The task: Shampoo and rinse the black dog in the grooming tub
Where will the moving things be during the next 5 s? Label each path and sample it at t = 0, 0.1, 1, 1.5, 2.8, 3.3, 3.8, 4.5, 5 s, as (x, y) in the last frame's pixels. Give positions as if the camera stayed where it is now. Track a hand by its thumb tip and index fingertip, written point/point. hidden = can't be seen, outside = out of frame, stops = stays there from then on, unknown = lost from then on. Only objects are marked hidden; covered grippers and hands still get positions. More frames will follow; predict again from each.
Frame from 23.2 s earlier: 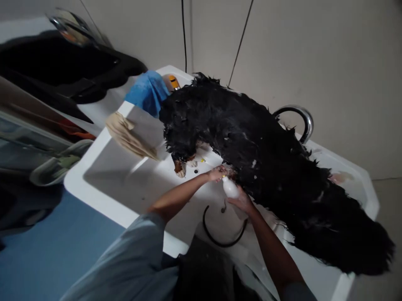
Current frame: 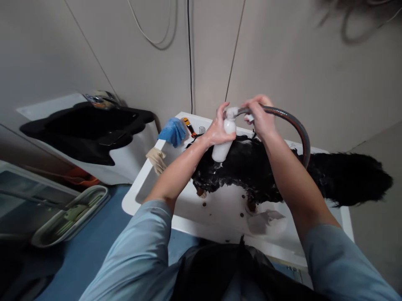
white shampoo bottle: (223, 142) (222, 145) (220, 177) (217, 189) hidden hidden (228, 203) (234, 200) (231, 196)
dark water hose: (293, 121) (286, 124) (265, 157) (284, 173) hidden hidden (248, 183) (280, 212) (280, 212)
left hand: (237, 136)/(228, 106) (239, 136)/(228, 102) (224, 190)/(216, 178) (221, 196)/(215, 186) unknown
right hand: (243, 101)/(241, 110) (230, 111)/(231, 117) (224, 156)/(223, 159) (221, 175)/(220, 177) unknown

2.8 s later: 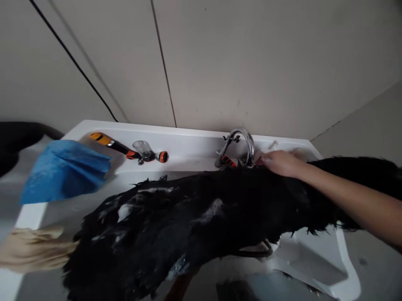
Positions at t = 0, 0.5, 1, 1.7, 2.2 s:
white shampoo bottle: hidden hidden (211, 248) (218, 271) (212, 266)
dark water hose: hidden hidden (237, 260) outside outside

